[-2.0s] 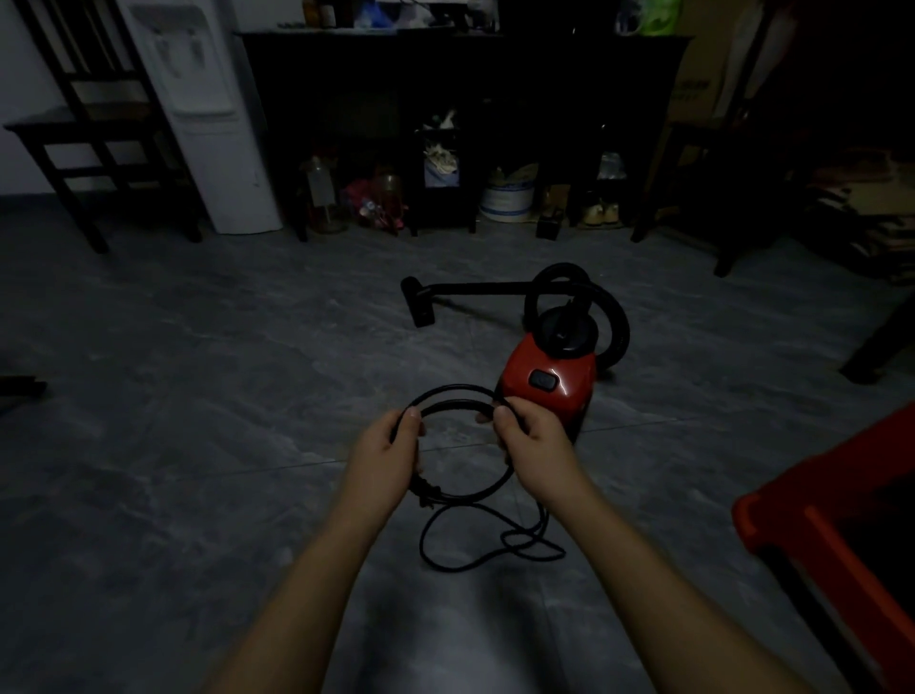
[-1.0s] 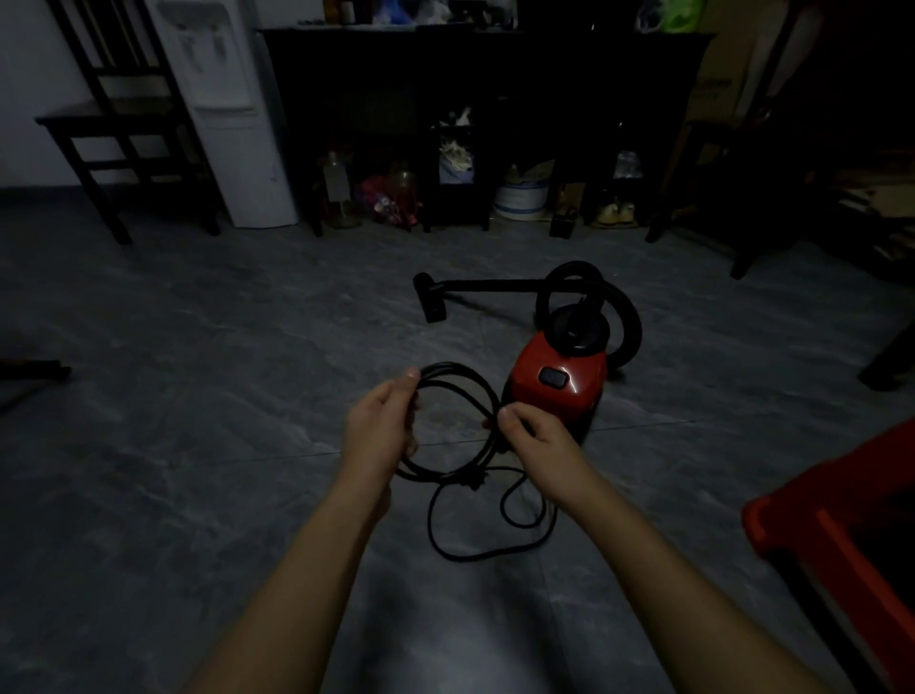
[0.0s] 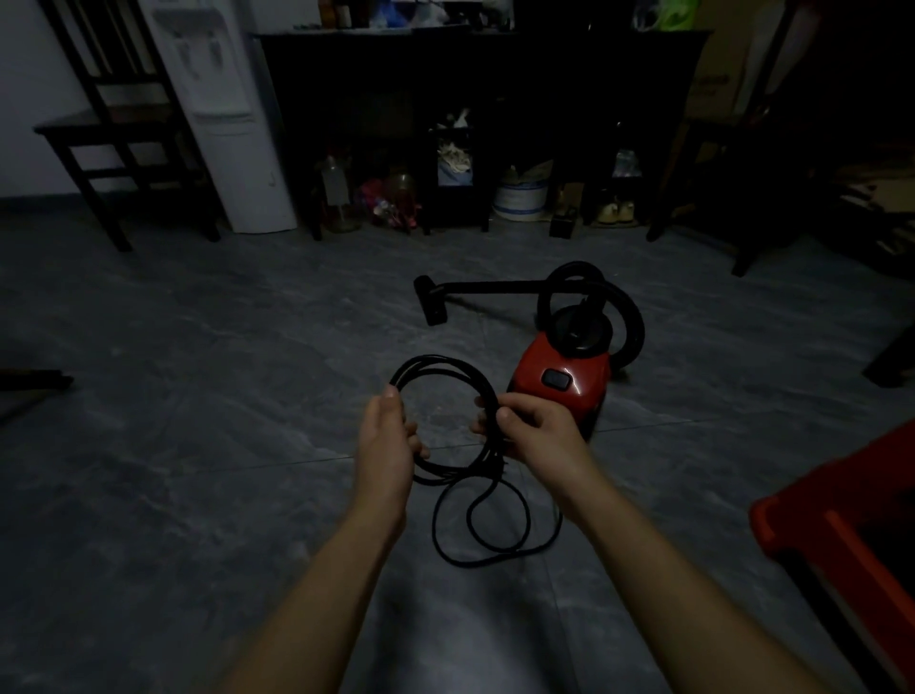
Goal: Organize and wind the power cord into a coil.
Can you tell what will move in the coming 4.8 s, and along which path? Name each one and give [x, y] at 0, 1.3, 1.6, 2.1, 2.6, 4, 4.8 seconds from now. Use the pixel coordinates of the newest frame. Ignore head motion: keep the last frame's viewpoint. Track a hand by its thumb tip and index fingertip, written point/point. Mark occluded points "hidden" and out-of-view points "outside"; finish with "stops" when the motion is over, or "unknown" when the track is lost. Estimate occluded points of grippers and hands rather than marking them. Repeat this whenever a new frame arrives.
black power cord: [450, 432] [458, 493] [449, 475] [441, 448] [445, 444] [467, 461] [476, 486]
left hand: [388, 387]/[407, 415] [457, 426]/[456, 447] [447, 410]/[445, 423] [412, 383]/[421, 399] [413, 378]/[426, 396] [422, 408]/[431, 414] [461, 436]/[451, 450]
right hand: [500, 410]/[478, 403] [473, 441]/[466, 442] [480, 430]/[480, 440] [482, 420]/[477, 453] [496, 406]/[456, 456] [497, 417]/[482, 422] [484, 423]/[477, 432]

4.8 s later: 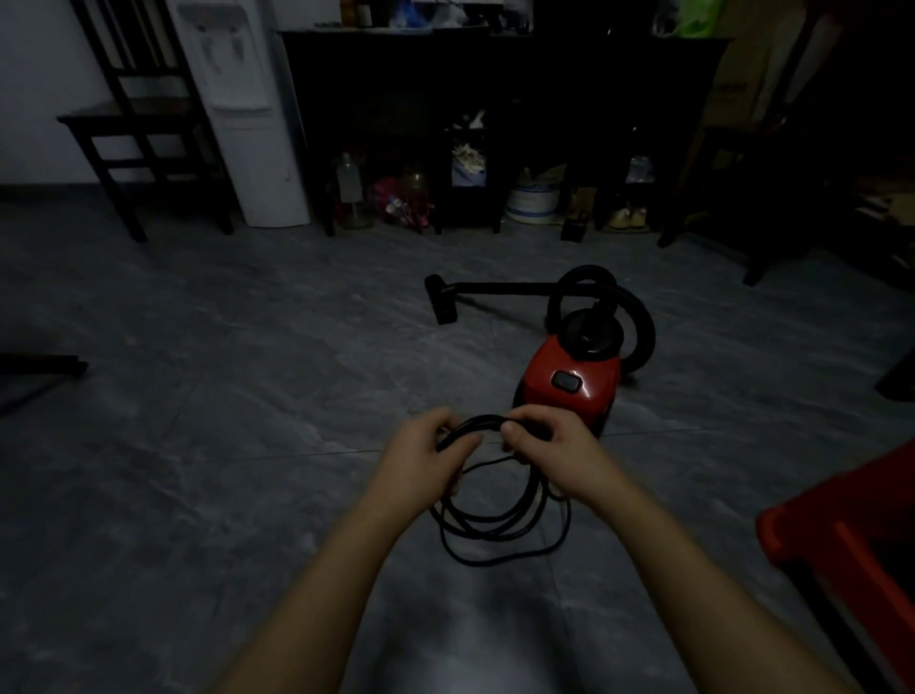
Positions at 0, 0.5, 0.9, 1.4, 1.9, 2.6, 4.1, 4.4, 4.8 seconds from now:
black power cord: [490, 482] [467, 449] [459, 431] [458, 431] [458, 426] [478, 429] [459, 433] stops
left hand: [477, 433]/[468, 446] [444, 392]/[445, 410] [423, 378]/[426, 395] [410, 392]/[423, 406] [411, 391]/[424, 405] [441, 419]/[446, 426] [415, 413]/[423, 405] [409, 427]/[409, 417] [423, 437]/[414, 422]
right hand: [500, 421]/[493, 429] [504, 412]/[486, 437] [512, 444]/[497, 452] [510, 422]/[500, 414] [499, 425]/[486, 419] [523, 402]/[510, 405] [513, 452]/[512, 449] [503, 428]/[496, 422] [483, 426]/[493, 405]

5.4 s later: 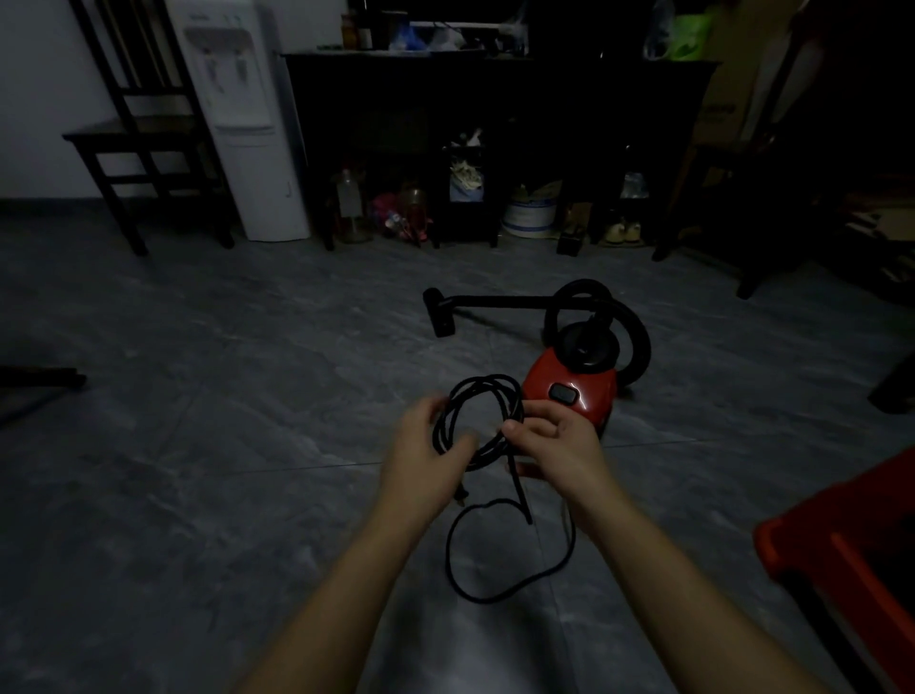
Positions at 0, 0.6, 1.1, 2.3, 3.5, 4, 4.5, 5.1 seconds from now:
black power cord: [480, 435] [467, 434] [479, 426] [477, 420] [471, 433] [473, 427] [469, 446] [470, 480]
left hand: [475, 430]/[450, 395] [451, 431]/[451, 408] [456, 428]/[462, 406] [456, 423]/[457, 410] [451, 420]/[462, 424] [485, 434]/[478, 413] [447, 401]/[460, 417] [468, 415]/[477, 439]
right hand: [504, 422]/[509, 406] [519, 423]/[516, 413] [504, 459]/[509, 470] [502, 437]/[499, 440] [514, 431]/[517, 419] [503, 435]/[491, 431] [498, 445]/[510, 421] [492, 441]/[484, 424]

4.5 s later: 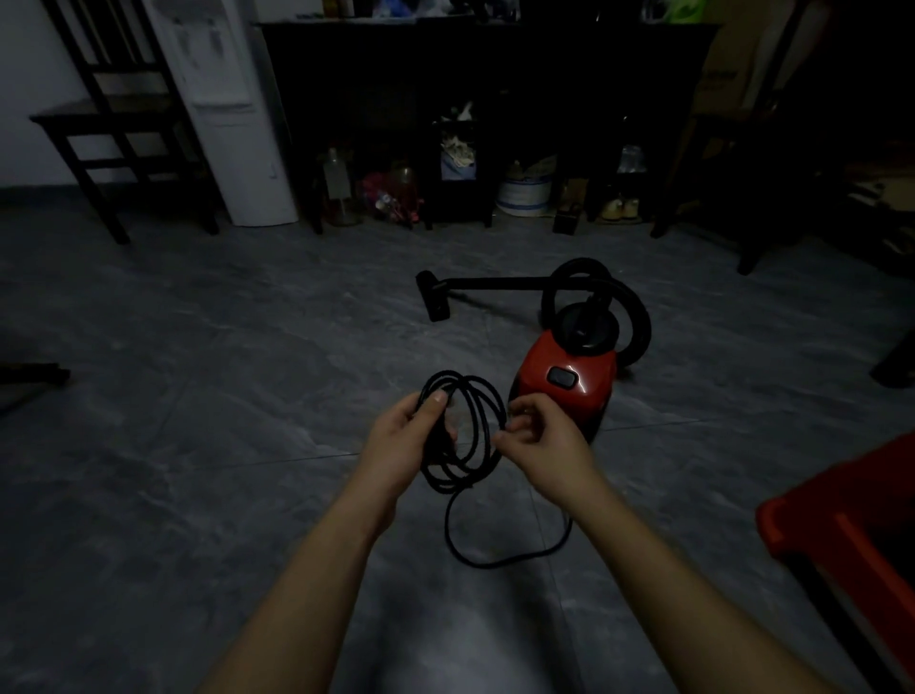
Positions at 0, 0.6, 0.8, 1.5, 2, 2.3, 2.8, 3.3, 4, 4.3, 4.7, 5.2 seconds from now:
black power cord: [465, 438] [466, 474] [466, 479] [487, 470] [505, 458] [484, 436] [455, 403] [452, 404] [469, 423] [478, 440] [479, 427] [470, 448]
left hand: [439, 391]/[454, 407] [462, 406]/[473, 431] [467, 414]/[477, 436] [462, 403]/[456, 410] [475, 431]/[474, 425] [442, 405]/[449, 414] [414, 390]/[418, 394] [413, 399]/[419, 405] [446, 434]/[448, 445] [467, 420]/[445, 399] [487, 447]/[491, 411] [434, 418]/[444, 415]
right hand: [495, 436]/[507, 410] [488, 433]/[480, 415] [480, 440]/[476, 408] [502, 410]/[497, 425] [525, 393]/[516, 409] [529, 395]/[505, 407] [504, 416]/[487, 438] [502, 413]/[492, 410] [503, 412]/[512, 388] [499, 420]/[509, 397] [498, 421]/[505, 399] [528, 418]/[524, 399]

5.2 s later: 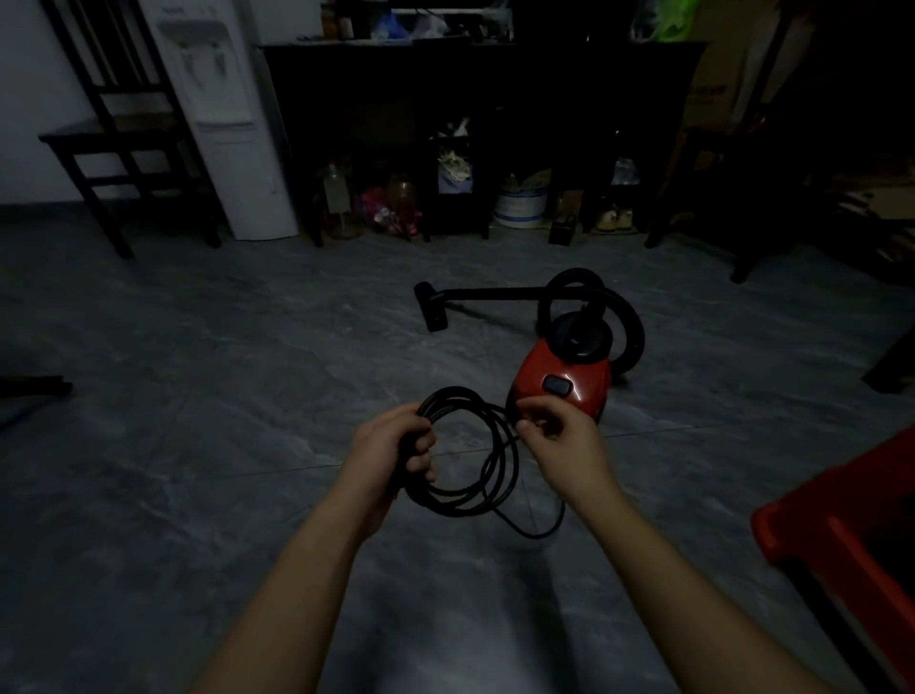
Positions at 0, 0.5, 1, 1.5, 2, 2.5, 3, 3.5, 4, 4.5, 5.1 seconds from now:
black power cord: [463, 454] [460, 448] [447, 427] [449, 424] [451, 429] [460, 426] [476, 419] [483, 431] [478, 419] [477, 415] [466, 414]
left hand: [428, 424]/[437, 421] [435, 410]/[442, 408] [405, 386]/[407, 399] [399, 388]/[410, 388] [396, 392]/[414, 394] [412, 400]/[414, 409] [513, 471]/[496, 425] [489, 446]/[495, 430] [456, 422]/[466, 413] [451, 416]/[462, 408] [452, 429]/[466, 415]
right hand: [520, 424]/[516, 406] [512, 424]/[511, 426] [511, 432]/[511, 428] [512, 417]/[510, 409] [502, 420]/[487, 420] [498, 420]/[489, 423] [501, 417]/[500, 420] [502, 406]/[504, 410] [517, 449]/[523, 440] [514, 444]/[515, 454] [509, 423]/[506, 425]

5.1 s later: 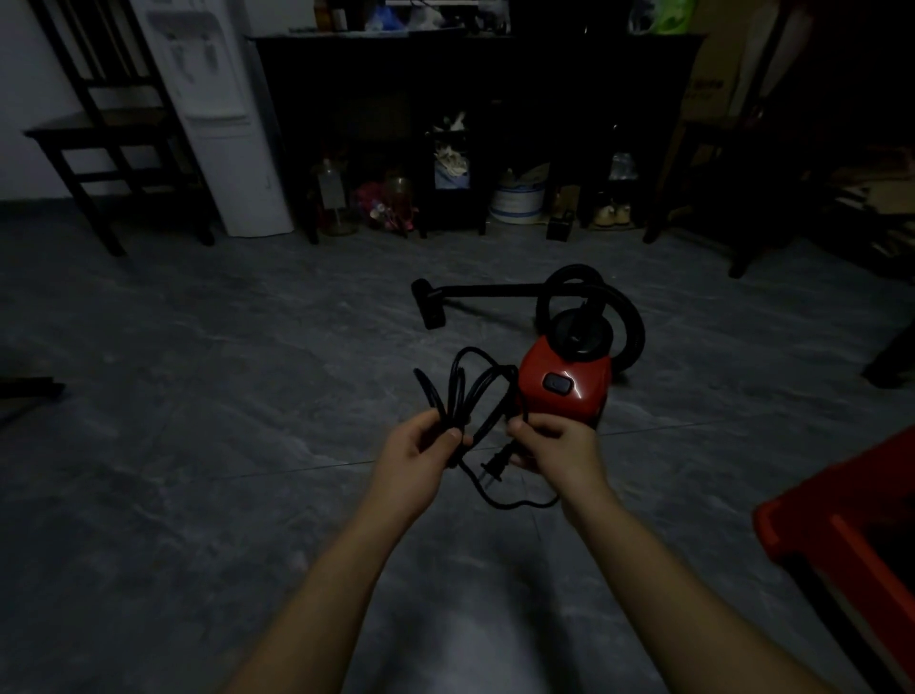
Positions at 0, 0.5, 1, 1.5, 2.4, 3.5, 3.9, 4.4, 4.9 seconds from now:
black power cord: [469, 415] [462, 422] [464, 427] [468, 438] [491, 459] [481, 463] [485, 464] [482, 453] [500, 433]
left hand: [455, 431]/[469, 417] [461, 427]/[465, 420] [461, 438]/[462, 418] [438, 433]/[453, 431] [472, 449]/[461, 473] [461, 429]/[432, 397] [472, 428]/[475, 409] [465, 434]/[459, 416] [474, 419]/[471, 419]
right hand: [512, 424]/[509, 426] [491, 427]/[484, 433] [505, 432]/[511, 444] [517, 422]/[516, 410] [519, 409]/[502, 414] [514, 427]/[505, 434] [513, 420]/[501, 416] [514, 415]/[498, 416] [538, 397]/[527, 390]

